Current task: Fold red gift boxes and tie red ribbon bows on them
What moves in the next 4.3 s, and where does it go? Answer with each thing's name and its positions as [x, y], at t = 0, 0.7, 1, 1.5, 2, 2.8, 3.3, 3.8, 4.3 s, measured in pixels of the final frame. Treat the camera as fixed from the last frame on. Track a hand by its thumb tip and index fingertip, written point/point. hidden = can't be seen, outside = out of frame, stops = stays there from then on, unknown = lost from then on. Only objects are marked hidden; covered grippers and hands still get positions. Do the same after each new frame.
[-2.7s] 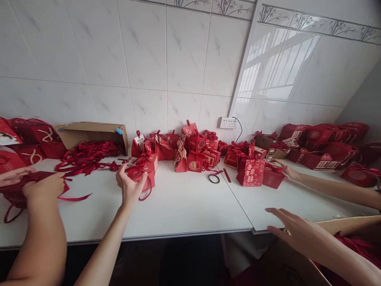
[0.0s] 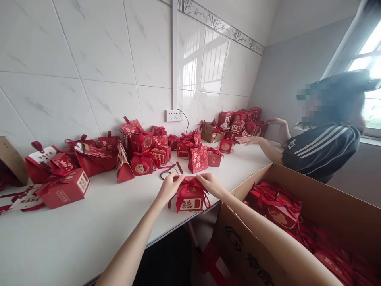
red gift box with bow, cord handle and cream label: [191, 195] [191, 197] [191, 197] [190, 198] [192, 195] [224, 187] [247, 190] [274, 190] [332, 209]
left hand: [184, 174]/[180, 181] [180, 181]/[174, 191] [182, 181]/[175, 191] [181, 183]/[179, 189] [186, 179]/[181, 188] [238, 205]/[234, 216] [221, 178]/[216, 190] [251, 216]/[251, 222] [248, 214]/[248, 224]

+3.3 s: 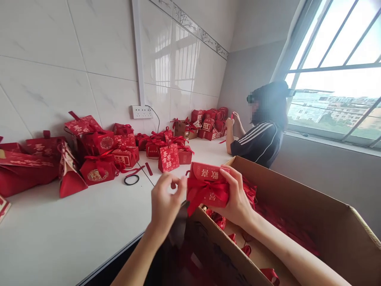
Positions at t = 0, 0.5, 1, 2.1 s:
red gift box with bow, cord handle and cream label: [208, 186] [233, 182] [274, 189] [269, 203]
left hand: [183, 178]/[178, 191] [216, 209]/[216, 214] [213, 207]/[213, 217] [214, 207]/[213, 216]
right hand: [206, 199]/[221, 168] [248, 175]/[234, 181] [271, 191]/[283, 182] [268, 202]/[276, 196]

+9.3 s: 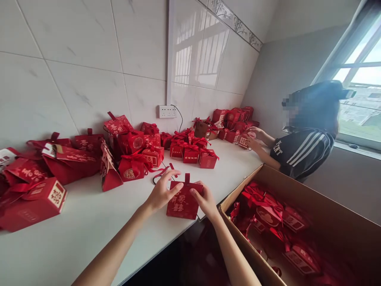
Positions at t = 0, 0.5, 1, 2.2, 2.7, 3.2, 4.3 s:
triangular red floral gift box with ribbon tab: [184, 200] [186, 199] [187, 198] [185, 196] [185, 191] [186, 191] [186, 195]
left hand: [180, 183]/[180, 175] [187, 181]/[184, 184] stops

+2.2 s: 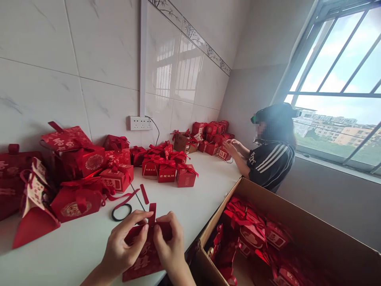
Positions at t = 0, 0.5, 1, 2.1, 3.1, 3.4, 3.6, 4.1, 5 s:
triangular red floral gift box with ribbon tab: [145, 251] [146, 238] [146, 239] [148, 250] [147, 253] [151, 250] [156, 242] outside [210, 266]
right hand: [158, 227]/[155, 228] [155, 228]/[153, 226] [157, 228]/[153, 225] [159, 227]/[157, 227] [159, 225]/[162, 222] [159, 234]/[167, 220] [170, 241]/[172, 232] [204, 275]/[202, 252] outside/[221, 270]

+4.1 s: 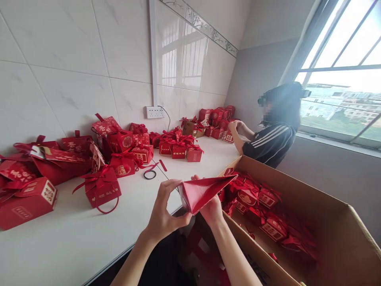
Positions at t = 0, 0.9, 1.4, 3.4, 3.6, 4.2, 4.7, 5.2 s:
triangular red floral gift box with ribbon tab: [202, 193] [207, 183] [221, 190] hidden hidden hidden hidden hidden
hexagonal red gift box with bow and cord handle: [102, 188] [102, 188] [102, 188] [102, 188] [106, 192] [115, 210] [118, 209] [123, 210]
left hand: [187, 208]/[182, 182] [198, 183]/[189, 170] [208, 183]/[206, 173] [78, 184]/[76, 176] [83, 186]/[86, 182] [91, 199]/[92, 203] [103, 197]/[103, 203] [107, 199]/[97, 215]
right hand: [204, 190]/[203, 183] [222, 193]/[214, 190] [243, 199]/[233, 197] unknown

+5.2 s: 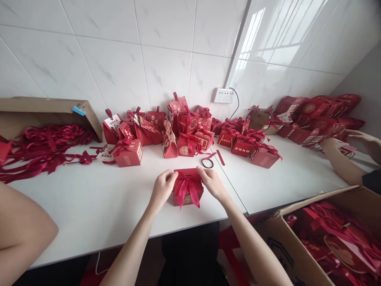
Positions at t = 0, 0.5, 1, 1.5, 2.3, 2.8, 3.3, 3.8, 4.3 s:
hexagonal red gift box with bow and cord handle: [188, 188] [187, 187] [187, 190] [186, 196] [142, 194] stops
left hand: [177, 172]/[169, 182] [174, 175]/[170, 185] [177, 176]/[168, 188] [188, 177]/[189, 181] [160, 167]/[164, 169] [178, 174]/[182, 174] [177, 176]/[178, 178] [174, 176]/[174, 180] [174, 176]/[175, 180]
right hand: [197, 166]/[206, 180] [199, 171]/[201, 183] [200, 174]/[202, 185] [182, 200]/[176, 200] [39, 244]/[34, 240] outside outside outside outside

